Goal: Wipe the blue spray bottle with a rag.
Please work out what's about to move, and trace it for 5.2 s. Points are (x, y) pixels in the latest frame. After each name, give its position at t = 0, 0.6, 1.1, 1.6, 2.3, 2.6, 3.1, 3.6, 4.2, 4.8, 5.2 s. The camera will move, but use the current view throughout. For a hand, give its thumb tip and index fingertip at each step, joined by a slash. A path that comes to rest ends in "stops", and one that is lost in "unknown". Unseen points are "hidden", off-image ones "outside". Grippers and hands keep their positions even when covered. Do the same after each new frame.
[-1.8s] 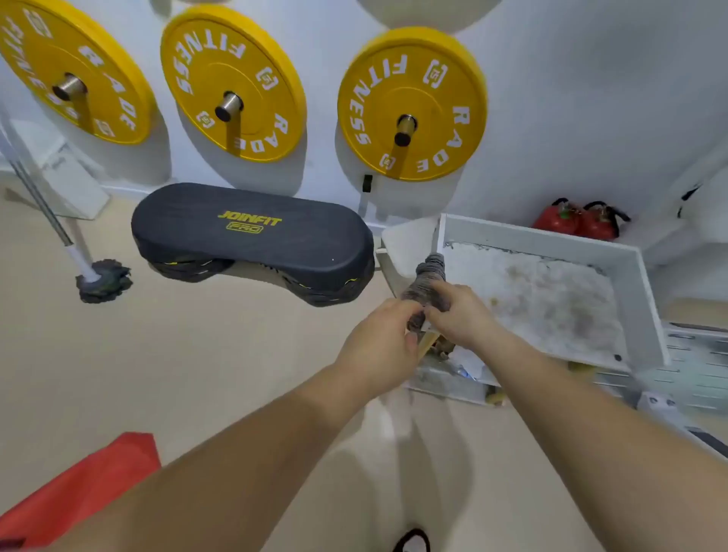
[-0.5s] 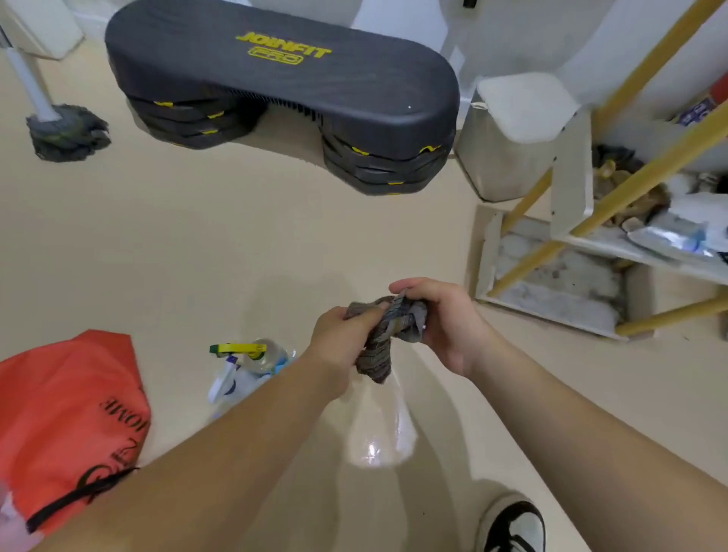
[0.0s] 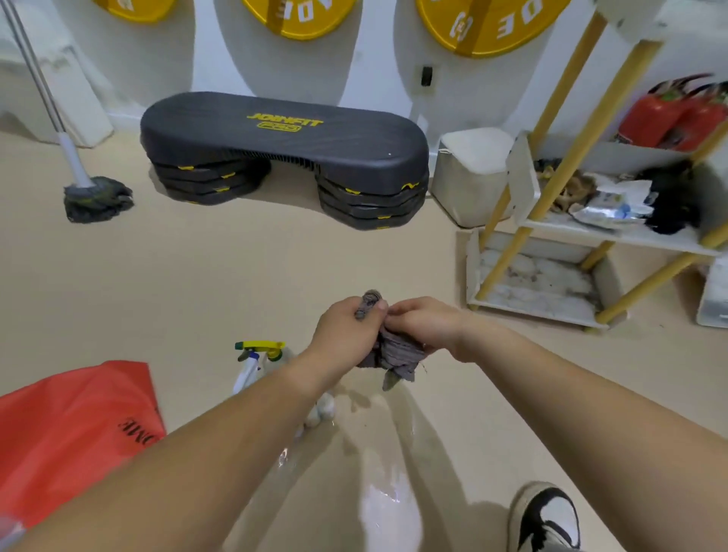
gray striped rag: (390, 344) (354, 404) (347, 421) (351, 425) (312, 474) (350, 442) (317, 416) (320, 401) (311, 382) (331, 344) (337, 346)
blue spray bottle with pink trim: (305, 371) (305, 371) (305, 371) (305, 371) (305, 371) (305, 371) (305, 371) (318, 363) (340, 336) (381, 394) (394, 382)
left hand: (380, 301)/(371, 329) (372, 411)/(356, 452) (346, 420)/(345, 436) (366, 409)/(326, 437) (360, 396)/(348, 412) (342, 393)/(345, 415) (299, 375)/(303, 389) (298, 365)/(306, 376) (297, 334)/(304, 340) (347, 348)/(349, 330) (348, 353)/(352, 348)
right hand: (388, 326)/(382, 335) (362, 377)/(357, 365) (381, 389)/(384, 380) (364, 364)/(367, 352) (329, 372)/(325, 360) (373, 355)/(367, 350) (337, 369)/(354, 358) (320, 369)/(319, 367) (338, 314)/(346, 314) (402, 340)/(395, 337) (404, 340)/(394, 339)

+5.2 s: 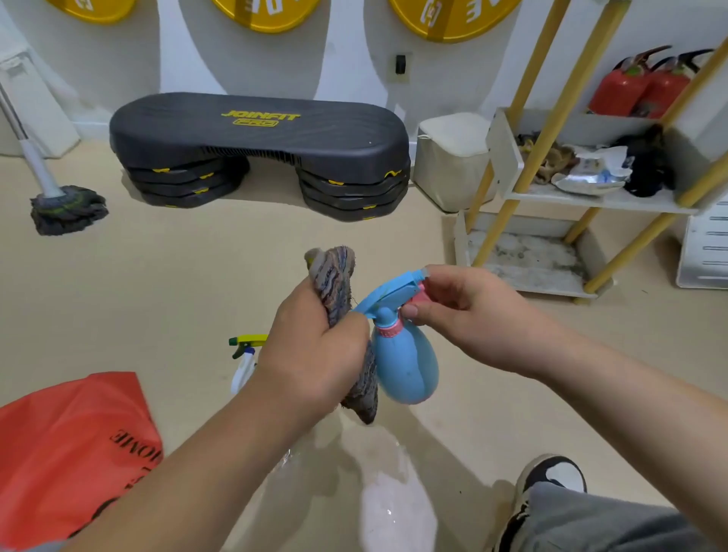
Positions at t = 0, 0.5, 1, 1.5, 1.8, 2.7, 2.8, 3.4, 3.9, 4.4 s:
gray striped rag: (340, 313) (340, 294) (340, 274) (322, 314) (374, 296) (382, 291) (341, 366) (380, 293) (382, 290) (365, 299)
blue spray bottle with pink trim: (400, 347) (393, 376) (395, 371) (387, 372) (385, 413) (400, 419) (400, 413) (402, 382) (400, 374) (395, 337)
left hand: (352, 319)/(356, 313) (369, 284)/(383, 314) (379, 283)/(394, 287) (306, 252)/(321, 277) (379, 307)/(386, 255) (368, 286)/(372, 299) (340, 265)/(353, 294) (406, 325)/(375, 271) (398, 313)/(398, 282) (381, 311)/(388, 305)
right hand: (407, 305)/(396, 305) (377, 313)/(380, 330) (378, 305)/(381, 321) (400, 294)/(400, 308) (386, 317)/(372, 326) (384, 321)/(378, 338) (382, 311)/(383, 334) (396, 279)/(395, 301) (408, 268)/(394, 279) (423, 266)/(408, 268)

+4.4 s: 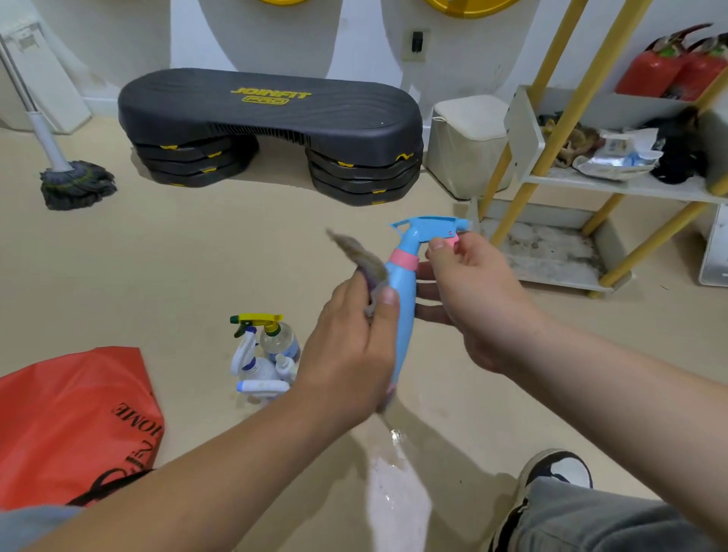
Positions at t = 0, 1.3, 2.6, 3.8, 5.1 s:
gray striped rag: (370, 273) (335, 371) (383, 282) (388, 315) (371, 350)
blue spray bottle with pink trim: (400, 313) (389, 301) (389, 270) (388, 335) (399, 351)
left hand: (387, 286)/(395, 281) (357, 279)/(384, 319) (390, 277)/(383, 284) (390, 271)/(406, 294) (407, 271)/(411, 305)
right hand: (434, 241)/(417, 243) (445, 231)/(429, 222) (410, 247)/(394, 271) (423, 237)/(402, 258) (422, 235)/(405, 261)

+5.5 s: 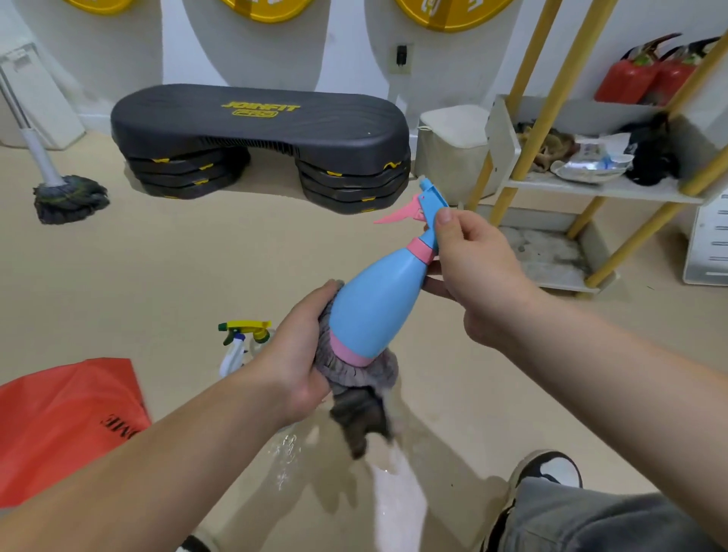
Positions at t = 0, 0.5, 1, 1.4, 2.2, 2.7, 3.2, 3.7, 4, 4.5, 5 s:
gray striped rag: (356, 381) (328, 256) (315, 345) (329, 365) (364, 294) (397, 355) (320, 333) (386, 300) (331, 332) (361, 282) (343, 403)
blue spray bottle with pink trim: (381, 294) (373, 288) (366, 290) (375, 297) (376, 272) (342, 368) (354, 338) (383, 367) (358, 337) (378, 338) (365, 318)
left hand: (340, 287)/(367, 301) (347, 269)/(352, 282) (326, 278)/(346, 279) (313, 298)/(322, 319) (375, 299)/(371, 301) (360, 259)/(383, 287) (313, 258)/(345, 282) (389, 304)/(391, 267) (349, 271)/(366, 301) (377, 277)/(372, 285) (354, 290)/(364, 311)
right hand: (443, 213)/(422, 226) (416, 235)/(401, 255) (433, 230)/(415, 242) (442, 236)/(423, 245) (389, 250)/(369, 276) (378, 266)/(367, 284) (369, 253)/(405, 271) (386, 238)/(410, 261) (378, 242)/(395, 264) (390, 231)/(415, 249) (411, 224)/(415, 236)

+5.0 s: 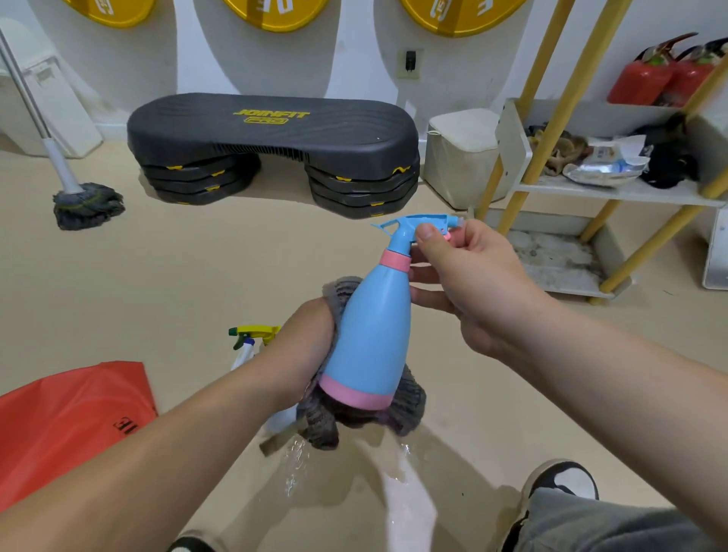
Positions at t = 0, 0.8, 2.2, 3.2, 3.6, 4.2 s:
gray striped rag: (353, 410) (332, 270) (381, 405) (328, 332) (347, 271) (397, 352)
blue spray bottle with pink trim: (375, 324) (359, 324) (382, 302) (360, 325) (375, 328) (371, 364)
left hand: (363, 296)/(374, 317) (338, 256)/(354, 278) (360, 291)/(391, 322) (356, 254)/(383, 289) (354, 269)/(383, 301) (388, 299)/(377, 289)
right hand: (421, 230)/(425, 242) (401, 240)/(406, 254) (436, 204)/(438, 217) (400, 233)/(413, 252) (400, 234)/(419, 260) (376, 246)/(405, 268)

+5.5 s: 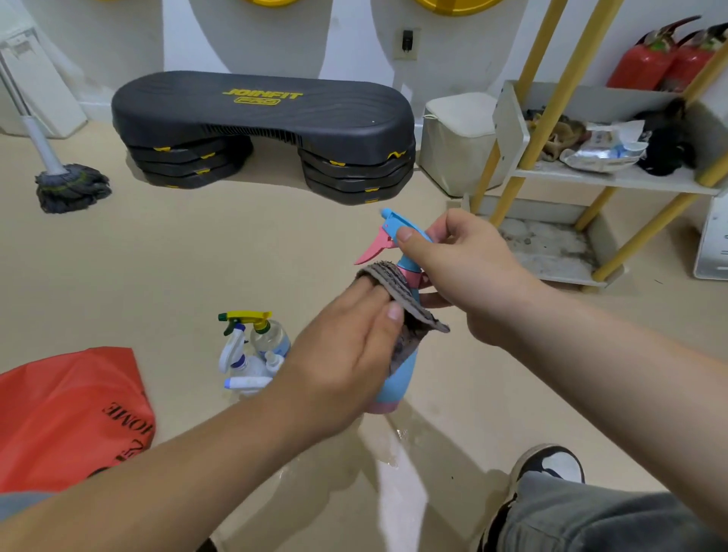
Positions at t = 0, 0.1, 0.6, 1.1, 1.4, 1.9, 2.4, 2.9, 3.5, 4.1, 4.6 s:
gray striped rag: (404, 307) (384, 324) (400, 301) (406, 306) (325, 338) (357, 377) (344, 322) (359, 361) (354, 310) (358, 331) (347, 263)
blue spray bottle with pink trim: (398, 359) (381, 358) (398, 259) (392, 250) (379, 297) (383, 295) (369, 316) (392, 284) (362, 329) (364, 350) (348, 328)
left hand: (399, 303)/(424, 296) (379, 290)/(384, 286) (398, 316)/(385, 262) (389, 285)/(392, 287) (355, 284)/(366, 300) (340, 294)/(366, 310) (345, 274)/(365, 294) (351, 268)/(389, 305) (373, 250)/(389, 283) (384, 262)/(390, 290) (355, 269)/(352, 286)
right hand: (400, 225)/(419, 241) (394, 226)/(415, 243) (394, 219)/(416, 239) (394, 223)/(416, 242) (421, 194)/(440, 210) (419, 201)/(442, 222) (375, 224)/(400, 243) (444, 194)/(461, 213) (383, 222)/(401, 238) (390, 231)/(397, 254) (362, 261)/(375, 291)

